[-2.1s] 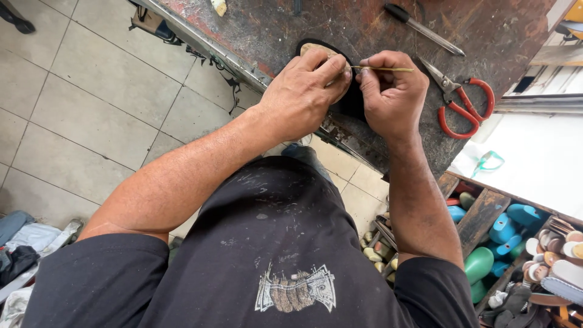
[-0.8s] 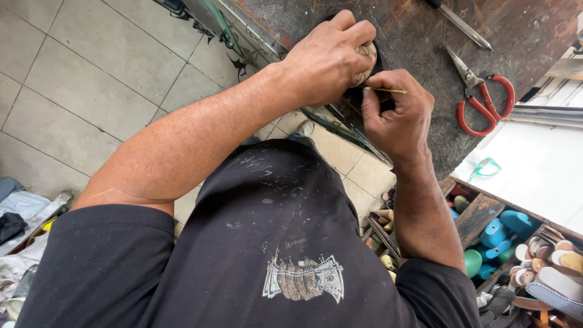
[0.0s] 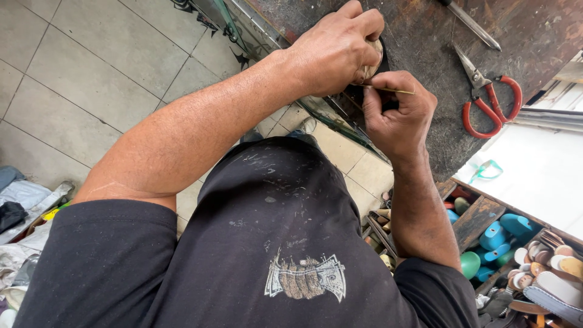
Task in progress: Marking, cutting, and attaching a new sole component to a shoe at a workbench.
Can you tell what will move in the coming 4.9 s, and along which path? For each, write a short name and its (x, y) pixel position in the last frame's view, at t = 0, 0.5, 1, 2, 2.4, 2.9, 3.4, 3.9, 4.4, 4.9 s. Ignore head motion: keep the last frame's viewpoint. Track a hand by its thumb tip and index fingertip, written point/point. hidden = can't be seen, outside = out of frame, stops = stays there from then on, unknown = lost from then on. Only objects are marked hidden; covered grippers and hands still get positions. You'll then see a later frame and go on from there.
tan oval paper template: (370, 57) (371, 57) (365, 44) (364, 41) (364, 42) (363, 44) (368, 59) stops
thin yellowish pen refill: (383, 88) (395, 87) (408, 74) (411, 55) (412, 56) (426, 55) (394, 90) (378, 91) stops
left hand: (373, 68)/(362, 73) (366, 68)/(362, 70) (358, 75)/(377, 58) (361, 76)/(379, 57) (360, 76)/(380, 57) (364, 74)/(368, 68) (373, 61)/(359, 71) (370, 73)/(360, 71) (372, 68)/(361, 70) (369, 73)/(360, 73)
right hand: (371, 82)/(373, 88) (383, 82)/(383, 85) (396, 71)/(397, 71) (401, 49)/(398, 51) (401, 49)/(398, 54) (411, 47)/(410, 47) (379, 84)/(378, 85) (363, 86)/(366, 89) (363, 85)/(360, 93) (361, 87)/(360, 94)

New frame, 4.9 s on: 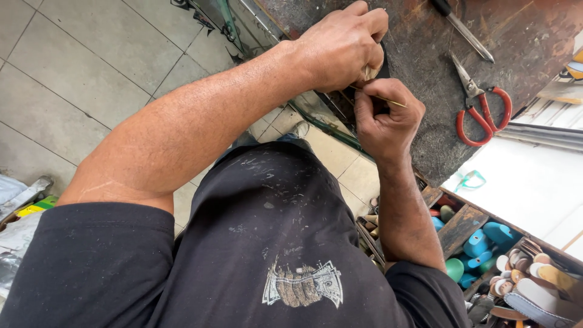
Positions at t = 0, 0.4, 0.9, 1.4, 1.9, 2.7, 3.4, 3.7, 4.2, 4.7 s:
thin yellowish pen refill: (379, 97) (376, 99) (380, 104) (389, 103) (397, 92) (409, 87) (399, 83) (400, 81) (411, 62) (411, 65)
left hand: (371, 77)/(363, 77) (373, 76)/(363, 74) (368, 75)/(361, 76) (367, 65)/(364, 76) (370, 71)/(364, 72) (369, 76)/(363, 76) (369, 75)/(359, 77) (365, 74)/(359, 76) (372, 74)/(359, 78) (373, 74)/(360, 78)
right hand: (364, 89)/(363, 96) (362, 92)/(357, 99) (367, 95)/(362, 104) (375, 92)/(375, 95) (385, 87)/(383, 89) (399, 82)/(396, 79) (388, 79)/(390, 77) (391, 77)/(392, 77) (402, 57)/(401, 57) (401, 59)/(399, 62)

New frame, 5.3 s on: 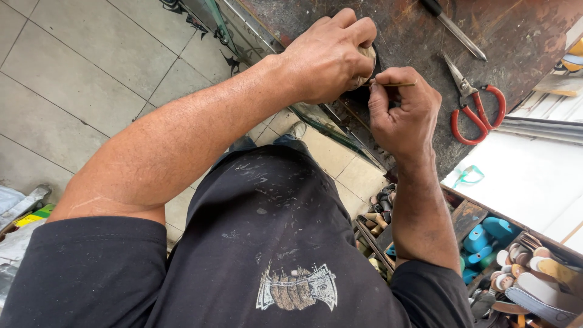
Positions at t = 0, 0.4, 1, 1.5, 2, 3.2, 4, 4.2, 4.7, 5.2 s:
tan oval paper template: (364, 60) (363, 66) (364, 68) (363, 67) (362, 66) (351, 68) (325, 26) (310, 25) (301, 20) (407, 81)
thin yellowish pen refill: (390, 85) (383, 89) (376, 95) (391, 90) (419, 109) (424, 24) outside (358, 9) (345, 11) (453, 79)
black rubber shoe sole: (366, 92) (366, 92) (366, 92) (366, 92) (383, 91) (419, 18) stops
left hand: (363, 76)/(352, 77) (363, 77)/(355, 78) (361, 81)/(356, 76) (356, 79)/(355, 78) (358, 85)/(372, 66) (346, 58)/(341, 76) outside outside outside unknown
right hand: (379, 82)/(379, 82) (370, 85)/(370, 88) (366, 90)/(367, 90) (381, 83)/(380, 86) (411, 108)/(404, 98) (401, 43)/(404, 20) (349, 23)/(366, 7) (331, 24)/(348, 16) (324, 20)/(335, 16) (424, 85)/(451, 88)

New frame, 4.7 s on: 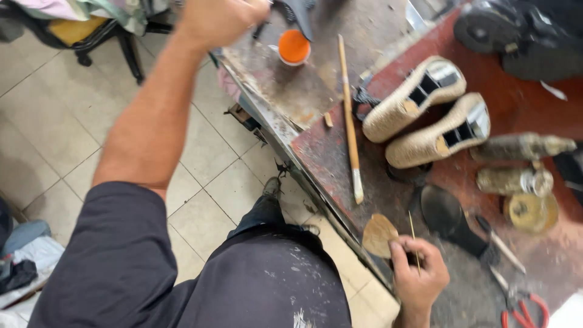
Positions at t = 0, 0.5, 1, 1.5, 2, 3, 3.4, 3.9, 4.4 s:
tan oval paper template: (381, 236) (457, 293) outside (463, 300) (460, 296) (466, 303) (464, 300) stops
thin yellowish pen refill: (414, 242) (494, 305) outside (491, 290) (503, 312) (497, 306) (493, 301) stops
black rubber shoe sole: (296, 13) (341, 226) (447, 285) (454, 309) stops
left hand: (247, 15)/(245, 16) (469, 295)/(431, 277) outside (454, 324)/(465, 319) (456, 307)/(447, 309) (460, 309)/(458, 304) (449, 303)/(456, 287) stops
right hand: (397, 241)/(406, 243) (471, 302)/(494, 312) outside (469, 293)/(482, 297) (483, 314)/(492, 314) (482, 314)/(491, 313) (480, 313)/(489, 307) (479, 316)/(488, 305) (477, 310)/(485, 303)

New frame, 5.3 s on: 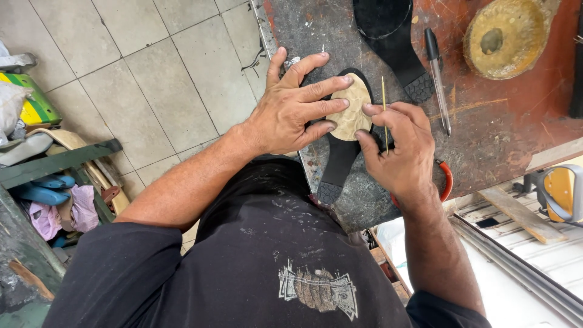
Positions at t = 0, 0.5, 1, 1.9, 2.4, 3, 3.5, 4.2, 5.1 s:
left hand: (336, 125)/(349, 103) (336, 125)/(344, 109) (338, 115)/(341, 108) (342, 128)/(350, 124) (346, 119)/(344, 121) (337, 126)/(339, 111) (329, 121)/(350, 94) (330, 126)/(352, 91) (346, 116)/(354, 110)

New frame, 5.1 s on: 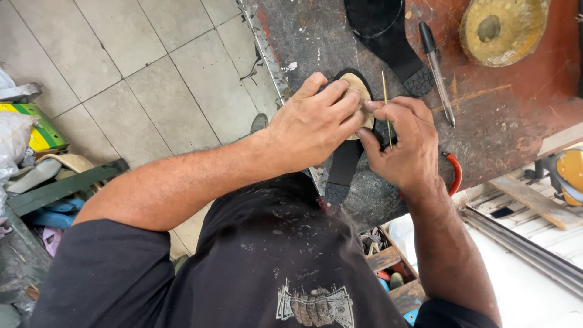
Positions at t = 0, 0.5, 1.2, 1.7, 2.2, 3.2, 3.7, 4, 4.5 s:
tan oval paper template: (355, 103) (354, 103) (351, 122) (347, 126) (346, 124) stops
thin yellowish pen refill: (387, 108) (382, 108) (388, 121) (386, 128) (383, 127) (382, 155) (368, 154) (359, 153) (359, 149)
left hand: (348, 116)/(356, 110) (351, 127)/(347, 118) (348, 130)/(347, 125) (341, 130)/(350, 132) (339, 130)/(356, 131) (322, 119)/(350, 130) (327, 124)/(349, 130) stops
right hand: (361, 126)/(377, 115) (352, 126)/(372, 114) (369, 130)/(371, 121) (362, 136)/(369, 132) (364, 134)/(366, 129) (379, 148)/(383, 150) (368, 147)/(365, 145) (356, 148)/(356, 146) (357, 145)/(361, 144)

